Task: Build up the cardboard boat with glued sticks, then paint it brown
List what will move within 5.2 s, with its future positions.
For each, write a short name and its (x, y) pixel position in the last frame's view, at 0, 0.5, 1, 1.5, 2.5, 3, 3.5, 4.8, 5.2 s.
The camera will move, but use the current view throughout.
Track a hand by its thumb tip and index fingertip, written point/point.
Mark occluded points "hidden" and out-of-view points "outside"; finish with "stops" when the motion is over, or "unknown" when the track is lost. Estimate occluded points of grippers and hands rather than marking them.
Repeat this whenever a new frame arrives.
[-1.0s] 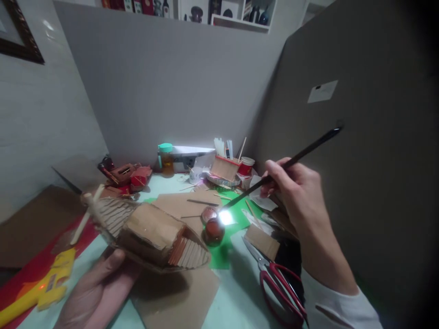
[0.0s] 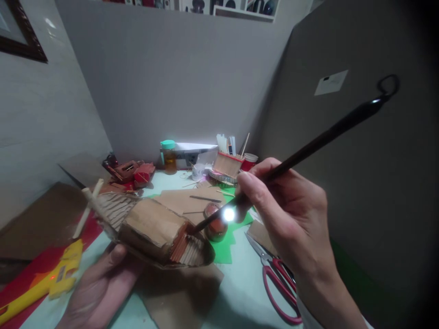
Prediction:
cardboard boat with stick mast: (151, 230) (151, 231) (152, 232) (150, 231) (151, 237) (151, 241) (151, 246) (155, 245) (155, 243)
long dark paintbrush: (283, 168) (267, 173) (258, 173) (284, 167) (291, 170) (286, 179) (277, 204) (287, 198) (298, 208)
right hand: (240, 174)/(245, 194) (226, 182)/(235, 201) (219, 185)/(226, 202) (233, 181)/(240, 200) (250, 176)/(256, 189) (239, 190)/(239, 207) (226, 219)/(218, 233) (216, 229)/(220, 250) (236, 222)/(236, 241)

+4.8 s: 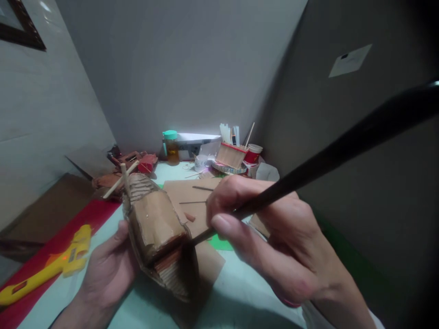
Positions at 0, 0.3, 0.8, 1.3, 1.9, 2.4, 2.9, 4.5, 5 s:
cardboard boat with stick mast: (158, 230) (158, 229) (157, 229) (152, 224) (152, 219) (150, 217) (149, 213) hidden hidden
long dark paintbrush: (295, 180) (308, 189) (304, 181) (294, 160) (284, 165) (290, 159) (318, 162) (272, 190) (271, 190)
left hand: (135, 222)/(134, 211) (136, 224)/(125, 213) (134, 227)/(135, 210) (127, 223)/(133, 200) (126, 226)/(131, 206) (128, 226)/(128, 203) (127, 227)/(127, 201) unknown
right hand: (218, 213)/(221, 233) (239, 206)/(239, 224) (228, 211)/(232, 226) (207, 206)/(218, 217) (205, 203)/(221, 221) (209, 195)/(222, 211) (234, 185)/(238, 200) (251, 189)/(253, 200) (253, 187)/(255, 199)

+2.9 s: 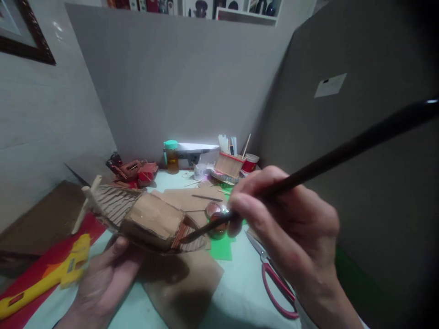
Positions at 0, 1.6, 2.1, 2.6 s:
cardboard boat with stick mast: (150, 221) hidden hidden (160, 224)
long dark paintbrush: (295, 180) (268, 199) (267, 199) (278, 201)
right hand: (231, 197)/(234, 209) (248, 198)/(250, 209) (250, 197)/(252, 208) (268, 191)/(269, 201)

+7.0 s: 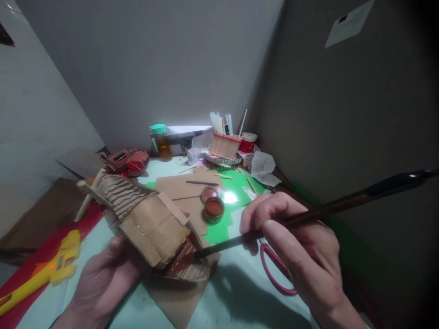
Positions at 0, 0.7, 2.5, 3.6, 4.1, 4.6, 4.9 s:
cardboard boat with stick mast: (151, 228) (152, 230) (152, 229) (152, 221) (149, 222) stops
long dark paintbrush: (302, 218) (313, 237) (296, 217) hidden (246, 286) (264, 291) (281, 277)
left hand: (122, 236)/(116, 214) (125, 236)/(117, 216) (127, 234)/(121, 219) (128, 228)/(134, 206) (127, 229)/(130, 205) (122, 221)/(126, 204) (108, 212)/(126, 202)
right hand: (264, 218)/(260, 238) (265, 233)/(263, 251) (240, 225)/(247, 233) unknown

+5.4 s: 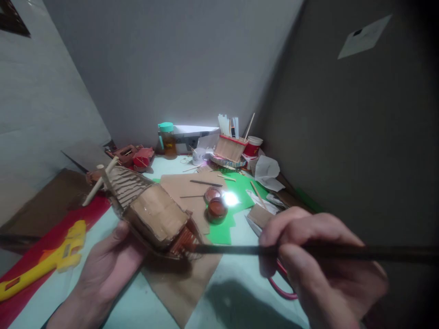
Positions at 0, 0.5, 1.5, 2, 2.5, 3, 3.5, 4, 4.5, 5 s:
cardboard boat with stick mast: (154, 216) (155, 228) (172, 216) (177, 218) (180, 218) (187, 225) (187, 222) stops
long dark paintbrush: (309, 251) (294, 189) (277, 187) (294, 185) (280, 202) (261, 226) (258, 234) (251, 230) (253, 233) (261, 238)
left hand: (131, 221)/(126, 206) (134, 218)/(150, 203) (154, 207)/(169, 195) (156, 202)/(174, 195) (159, 199)/(177, 194) (166, 205)/(182, 201) (166, 200)/(180, 197) stops
right hand: (275, 239)/(286, 260) (269, 182)/(269, 193) (251, 186)/(256, 195) (269, 181)/(276, 187) unknown

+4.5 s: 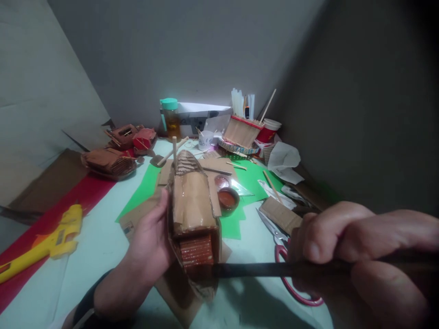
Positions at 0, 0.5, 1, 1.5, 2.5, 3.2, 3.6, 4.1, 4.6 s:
cardboard boat with stick mast: (193, 217) (193, 215) (196, 216) (193, 216) (189, 209) (185, 198) (186, 198) (183, 198) (187, 202)
long dark paintbrush: (329, 270) (335, 273) (333, 271) (338, 268) (335, 260) (341, 279) (354, 286) (345, 265) (384, 261)
left hand: (171, 194)/(186, 187) (172, 192)/(185, 186) (176, 192)/(190, 186) (175, 193)/(190, 188) (166, 188)/(183, 183) (157, 183)/(175, 172) (160, 183)/(174, 172) (155, 183)/(175, 173) (157, 187)/(179, 177)

